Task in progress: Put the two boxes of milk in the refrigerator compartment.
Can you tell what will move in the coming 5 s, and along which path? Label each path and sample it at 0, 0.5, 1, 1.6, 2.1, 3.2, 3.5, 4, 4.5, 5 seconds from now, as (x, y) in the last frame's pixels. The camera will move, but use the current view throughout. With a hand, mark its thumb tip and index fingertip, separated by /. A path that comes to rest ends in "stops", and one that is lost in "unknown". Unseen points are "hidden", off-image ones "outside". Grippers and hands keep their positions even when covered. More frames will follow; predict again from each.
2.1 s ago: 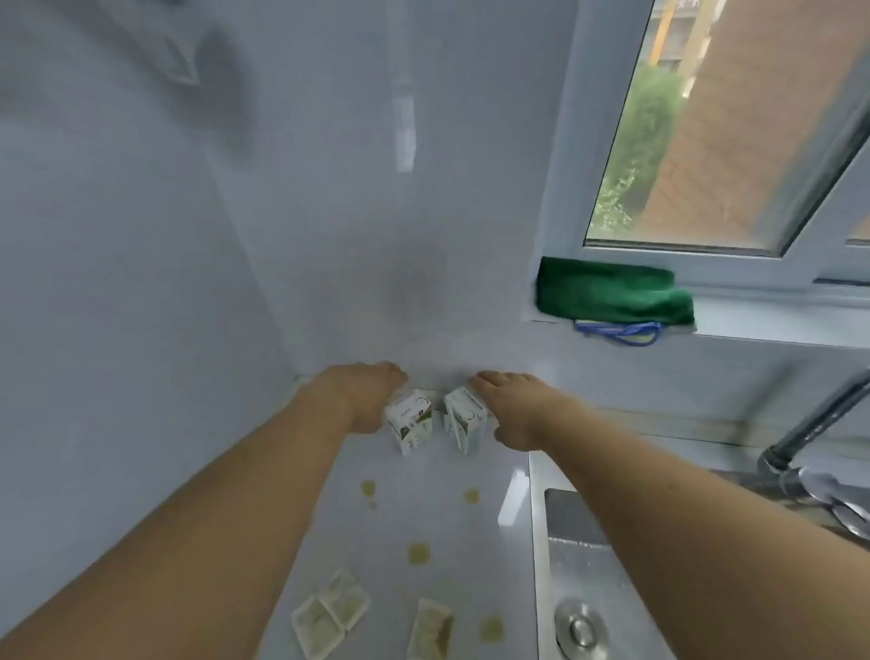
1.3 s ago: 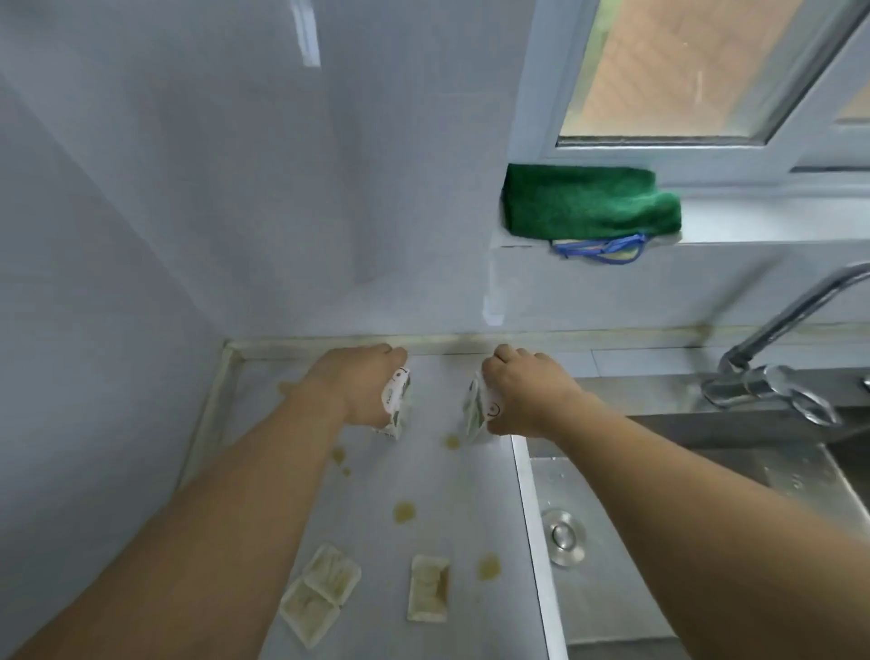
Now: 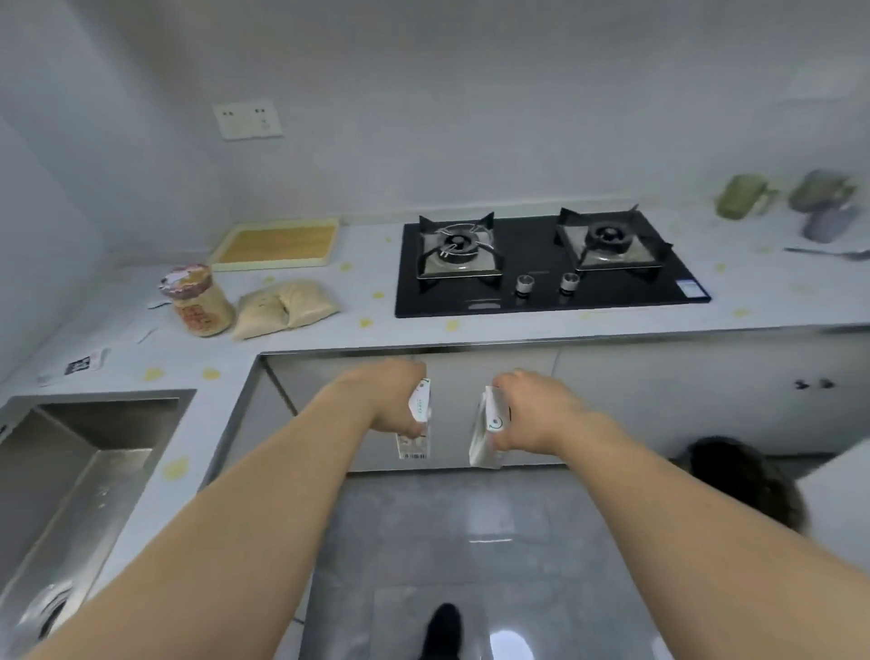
small white milk carton: (416, 419) (629, 334) (762, 284) (816, 236) (795, 255) stops
small white milk carton: (488, 426) (691, 359) (827, 312) outside (849, 265) stops
left hand: (420, 428)/(415, 393) (640, 326)/(644, 306) (774, 273)/(780, 260) (824, 222)/(838, 212) (805, 247)/(808, 235) outside outside outside outside outside
right hand: (490, 433)/(496, 396) (694, 354)/(708, 328) (831, 306)/(851, 291) outside (858, 260)/(865, 248) outside outside outside outside outside

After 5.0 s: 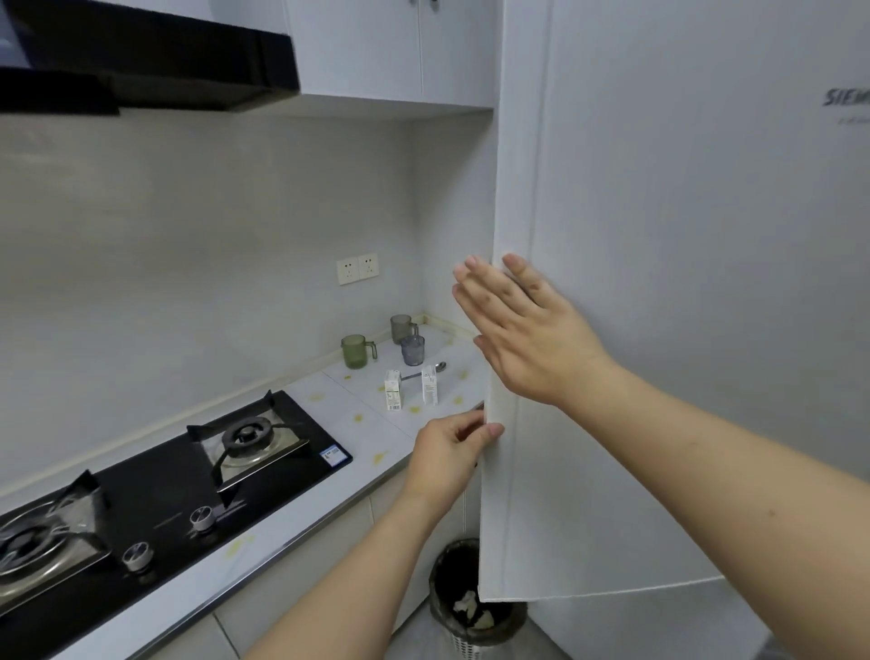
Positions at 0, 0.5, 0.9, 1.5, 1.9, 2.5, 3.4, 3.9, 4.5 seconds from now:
small white milk carton: (393, 392) (393, 392) (393, 392) (393, 392) (395, 388) (410, 393) (567, 337) (618, 300) (673, 234)
small white milk carton: (430, 385) (430, 385) (430, 385) (430, 385) (427, 383) (439, 392) (613, 351) (654, 314) (704, 241)
white Siemens refrigerator door: (687, 299) (710, 327) outside stops
left hand: (497, 425)/(506, 438) (476, 472)/(468, 450) (306, 394)/(303, 371) (357, 358)/(356, 339) (387, 369)/(391, 357) (407, 374)/(412, 366) (558, 325)/(569, 313) (613, 285)/(631, 267) (667, 221)/(678, 197)
right hand: (477, 323)/(465, 268) (435, 349)/(415, 282) (344, 339)/(353, 294) (406, 359)/(412, 332) (423, 371)/(427, 350) (431, 376)/(441, 365) (597, 336)/(615, 319) (641, 303)/(656, 289) (690, 240)/(712, 226)

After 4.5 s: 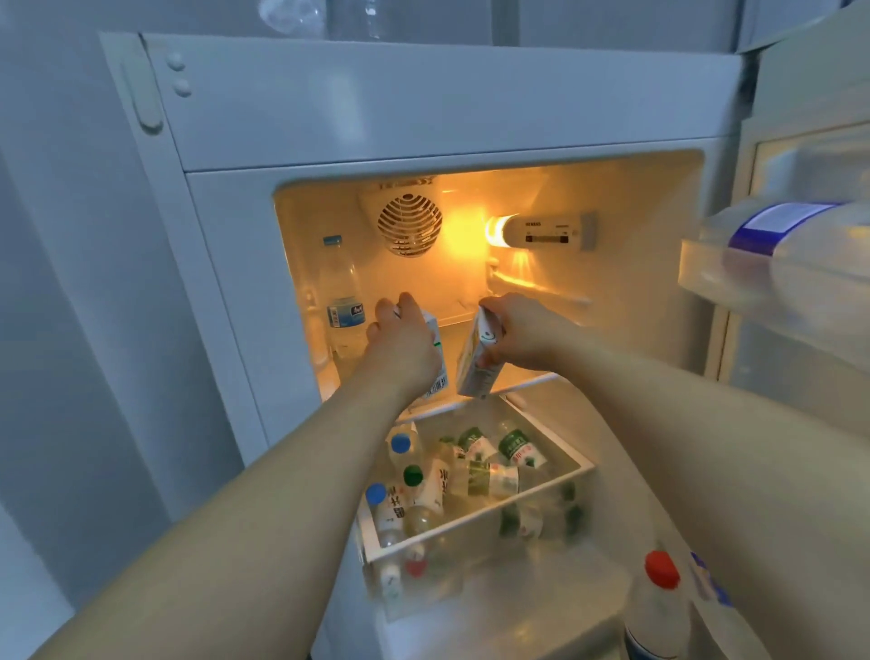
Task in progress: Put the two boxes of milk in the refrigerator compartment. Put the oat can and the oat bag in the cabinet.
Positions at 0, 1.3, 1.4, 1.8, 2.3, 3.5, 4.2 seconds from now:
left hand: (423, 342)/(407, 300) (421, 359)/(413, 312) (437, 371)/(423, 328) (345, 545)/(349, 471) outside unknown
right hand: (478, 362)/(487, 332) (480, 368)/(492, 322) (480, 401)/(501, 349) (423, 545)/(431, 477) outside unknown

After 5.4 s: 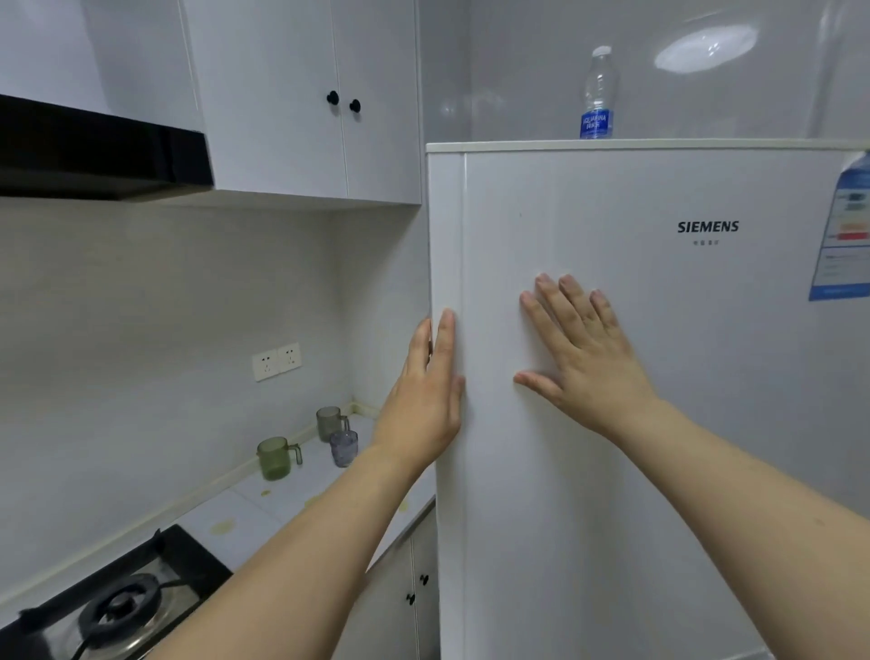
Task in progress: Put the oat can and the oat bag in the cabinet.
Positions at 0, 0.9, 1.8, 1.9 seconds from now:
white Siemens refrigerator door: (659, 401) (611, 323) (598, 317) (590, 322)
left hand: (459, 368)/(442, 306) (482, 311)/(463, 280) (478, 313)/(465, 292) (457, 326)/(445, 304)
right hand: (520, 368)/(534, 291) (523, 307)/(523, 269) (521, 313)/(520, 275) (507, 324)/(505, 289)

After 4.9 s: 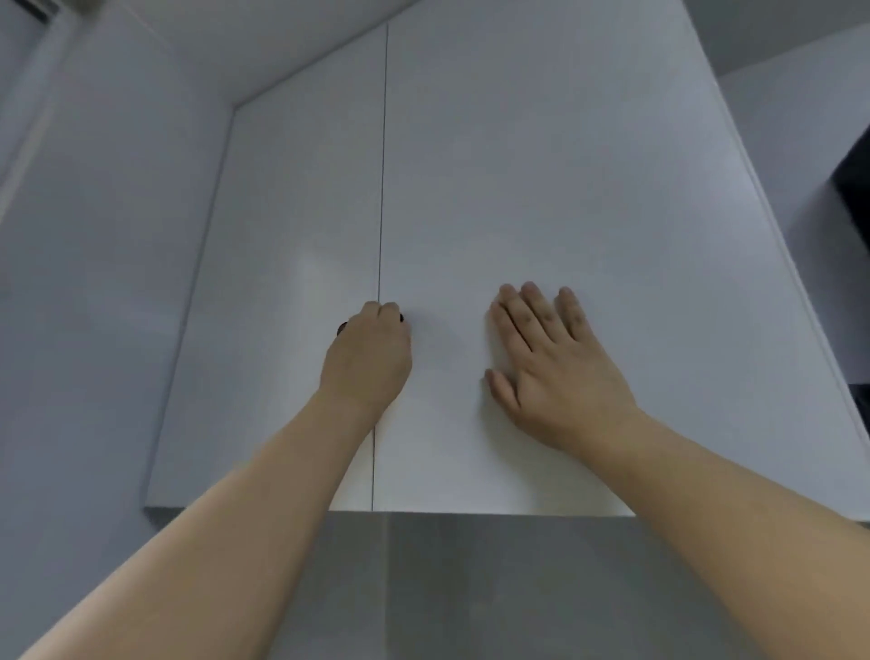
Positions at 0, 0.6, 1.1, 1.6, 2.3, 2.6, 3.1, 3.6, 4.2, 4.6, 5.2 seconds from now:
white cabinet door with black knob: (578, 259) (569, 246) (536, 155) (620, 21) outside (729, 19) outside stops
left hand: (395, 327)/(391, 323) (388, 302)/(383, 310) (351, 157)/(310, 166) unknown
right hand: (492, 362)/(504, 298) (486, 380)/(499, 300) (449, 558)/(359, 452) unknown

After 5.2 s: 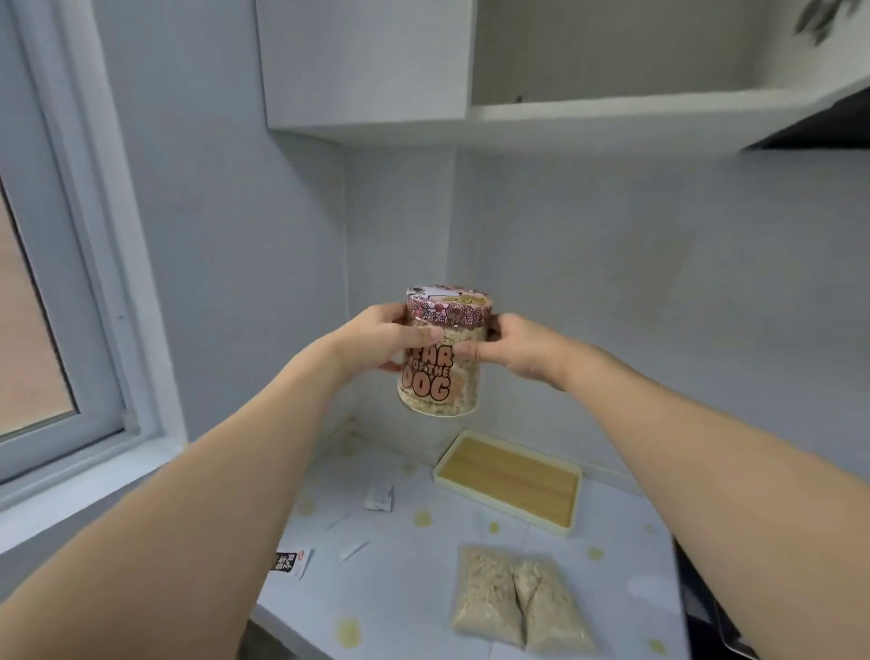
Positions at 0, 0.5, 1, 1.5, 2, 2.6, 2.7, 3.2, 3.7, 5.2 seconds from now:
oat jar with Snoopy lid: (443, 351) (509, 52) outside (536, 52) (520, 72) stops
clear bag of oats: (488, 595) (488, 595) (488, 595) (488, 595) (488, 595) (488, 595) (488, 595) (488, 595) (492, 553) (488, 178)
clear bag of oats: (553, 607) (553, 607) (553, 607) (553, 607) (553, 607) (553, 607) (553, 607) (553, 607) (540, 574) (584, 191)
left hand: (441, 334)/(437, 321) (504, 3)/(486, 35) outside (536, 21)/(530, 29) (522, 82)/(493, 44) (507, 190)/(497, 163) (503, 248)/(492, 224) (492, 439)/(484, 415) (505, 580)/(480, 548) (471, 218)/(455, 155)
right hand: (447, 351)/(455, 336) (517, 27)/(516, 46) outside (548, 28)/(546, 47) (542, 63)/(544, 75) (566, 180)/(581, 138) (561, 251)/(577, 212) (544, 446)/(560, 417) (531, 580)/(565, 576) (574, 208)/(604, 191)

